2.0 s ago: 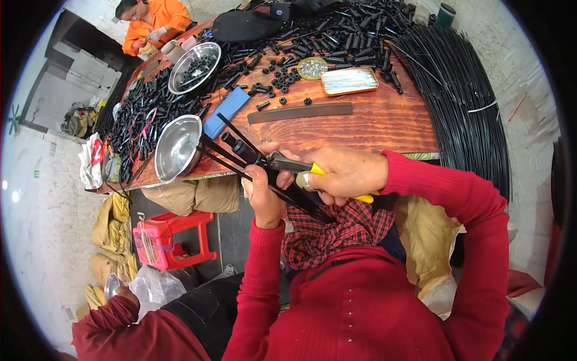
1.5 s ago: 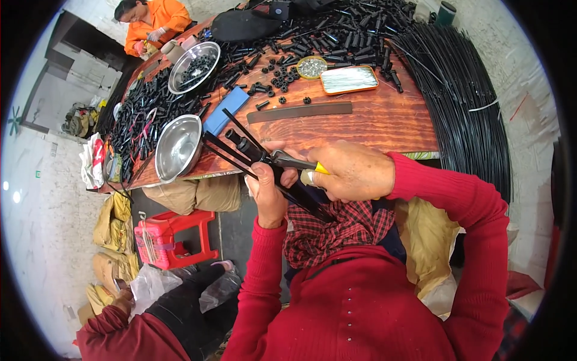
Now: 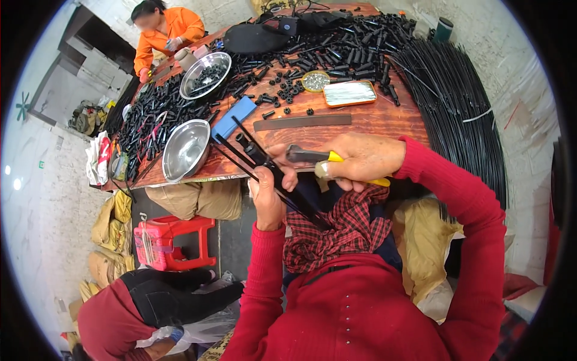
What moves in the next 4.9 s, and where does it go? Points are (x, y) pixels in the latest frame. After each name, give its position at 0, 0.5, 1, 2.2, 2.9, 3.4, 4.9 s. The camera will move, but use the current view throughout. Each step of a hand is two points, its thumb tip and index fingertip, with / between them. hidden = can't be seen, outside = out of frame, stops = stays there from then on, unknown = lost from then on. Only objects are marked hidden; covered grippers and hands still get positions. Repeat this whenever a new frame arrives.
yellow-handled cutting pliers: (330, 158) (350, 151) (362, 141) stops
black umbrella rib assembly: (278, 182) (285, 167) (139, 233) (317, 181) (324, 185) (310, 181) (317, 180)
left hand: (251, 168)/(275, 148) (298, 177)/(305, 179) (105, 241)/(120, 226) (315, 195)/(322, 192) (315, 218)/(325, 229) (291, 139)/(288, 133) (304, 147)/(282, 105)
right hand: (326, 172)/(330, 180) (356, 155)/(355, 139) (338, 222)/(331, 212) (291, 170)/(297, 185) (302, 182)/(305, 197) (291, 181)/(293, 191) (311, 140)/(302, 136)

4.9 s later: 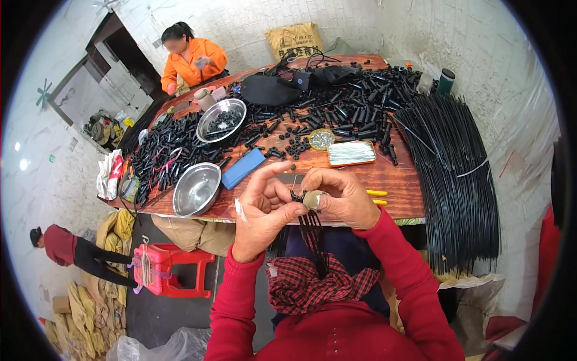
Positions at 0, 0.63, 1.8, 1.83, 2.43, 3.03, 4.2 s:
left hand: (303, 205)/(288, 167) (297, 215)/(292, 203) (286, 208)/(282, 201) (286, 208)/(282, 200) (281, 209)/(281, 201) (283, 200)/(280, 192) (295, 204)/(284, 190)
right hand: (309, 200)/(302, 194) (309, 198)/(292, 199) (300, 203)/(291, 199) (299, 204)/(291, 199) (294, 201)/(289, 202) (296, 202)/(295, 198) (296, 217)/(293, 198)

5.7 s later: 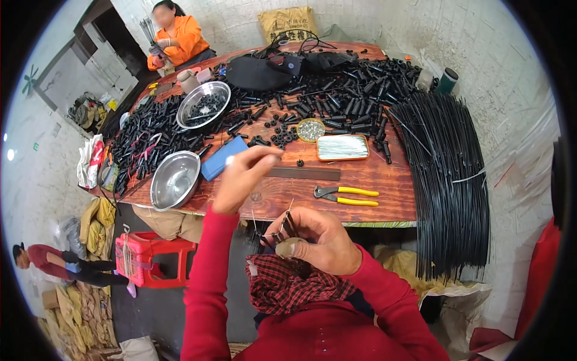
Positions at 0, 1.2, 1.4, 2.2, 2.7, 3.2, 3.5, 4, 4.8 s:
black umbrella rib assembly: (293, 251) (284, 247) (283, 251) (283, 247) stops
black plastic notched hub: hidden (256, 177) (253, 183) (253, 199) (261, 189) (260, 183) (262, 185) (260, 189) (265, 192)
left hand: (276, 162)/(279, 158) (241, 172)/(261, 167) (239, 176)/(256, 172) (246, 189)/(256, 187) (248, 177)/(265, 168) (247, 179)/(265, 167) (251, 179)/(262, 167) (253, 180)/(264, 169) (258, 183)/(265, 173)
right hand: (279, 251)/(272, 234) (275, 228)/(271, 215) (271, 234)/(267, 218) (270, 230)/(264, 212) (272, 227)/(268, 208) (273, 226)/(269, 207) (273, 225)/(269, 206) (272, 225)/(268, 203) (272, 220)/(270, 201)

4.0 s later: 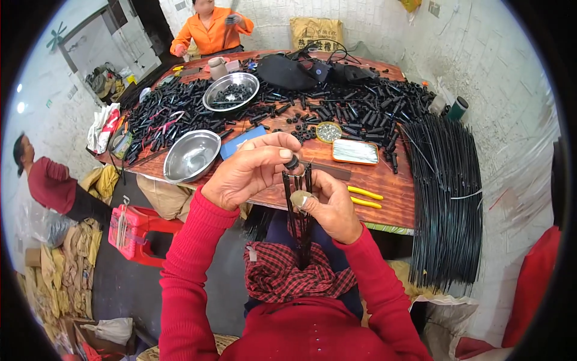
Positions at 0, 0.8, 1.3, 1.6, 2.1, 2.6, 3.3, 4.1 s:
black plastic notched hub: (291, 162) (294, 165) (293, 166) (297, 167) (294, 170) (291, 174) (300, 169) (304, 173)
left hand: (287, 152)/(297, 146) (290, 156)/(296, 150) (287, 158)/(289, 154) (292, 163)/(294, 158) (286, 186)/(291, 154) (285, 186)/(288, 160) (293, 184)/(293, 155) (301, 188)/(298, 156)
right hand: (295, 196)/(292, 179) (294, 193)/(293, 179) (296, 195)/(291, 180) (300, 191)/(292, 180) (297, 192)/(290, 181) (296, 195)/(290, 185) (301, 192)/(295, 179) (308, 193)/(298, 178)

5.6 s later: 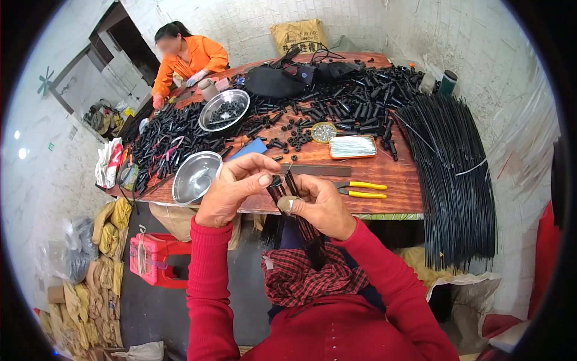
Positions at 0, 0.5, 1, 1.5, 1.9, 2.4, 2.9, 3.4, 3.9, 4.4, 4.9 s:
black plastic notched hub: (274, 181) (274, 178) (276, 181) (285, 181) (287, 179) (290, 181) (287, 180) (289, 184) (289, 183) (289, 186) (272, 181)
left hand: (269, 175)/(274, 167) (267, 173)/(274, 170) (269, 176)/(276, 175) (281, 194)/(281, 176) (283, 191)/(281, 176) (286, 192)/(286, 175) (286, 194)/(285, 173) (286, 197)/(286, 178) (282, 196)/(286, 178) (286, 198)/(281, 184) (267, 191)/(270, 172)
right hand: (282, 202)/(278, 189) (283, 202)/(279, 194) (285, 203)/(277, 196) (292, 202)/(282, 195) (294, 198)/(283, 192) (300, 197)/(287, 195) (297, 196)/(289, 192) (297, 203)/(288, 200) (296, 203)/(285, 197) (296, 204)/(285, 199) (280, 204)/(276, 198)

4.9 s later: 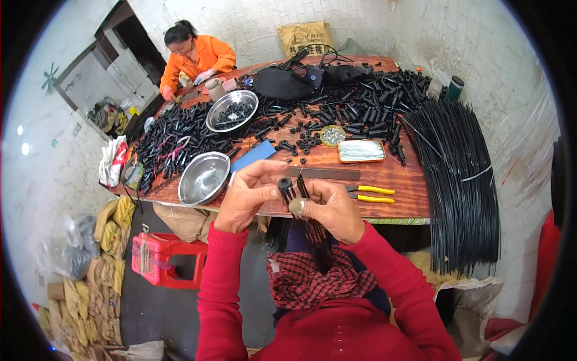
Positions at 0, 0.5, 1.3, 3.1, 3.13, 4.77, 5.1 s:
black umbrella rib assembly: (312, 227) (302, 230) (304, 236) (306, 235) (306, 235) (297, 234) (300, 251)
black plastic notched hub: (285, 185) (269, 187) (268, 191) (266, 189) (266, 190) (293, 176) (313, 182)
left hand: (280, 195)/(283, 175) (276, 198)/(270, 176) (274, 200)/(269, 178) (275, 198)/(270, 171) (276, 198)/(270, 170) (300, 185)/(297, 176) (312, 193)/(308, 182)
right hand: (293, 208)/(288, 201) (276, 207)/(276, 200) (288, 210)/(292, 203) (284, 209)/(303, 214) (284, 209)/(303, 214) (320, 183)/(315, 178) (335, 175)/(331, 184)

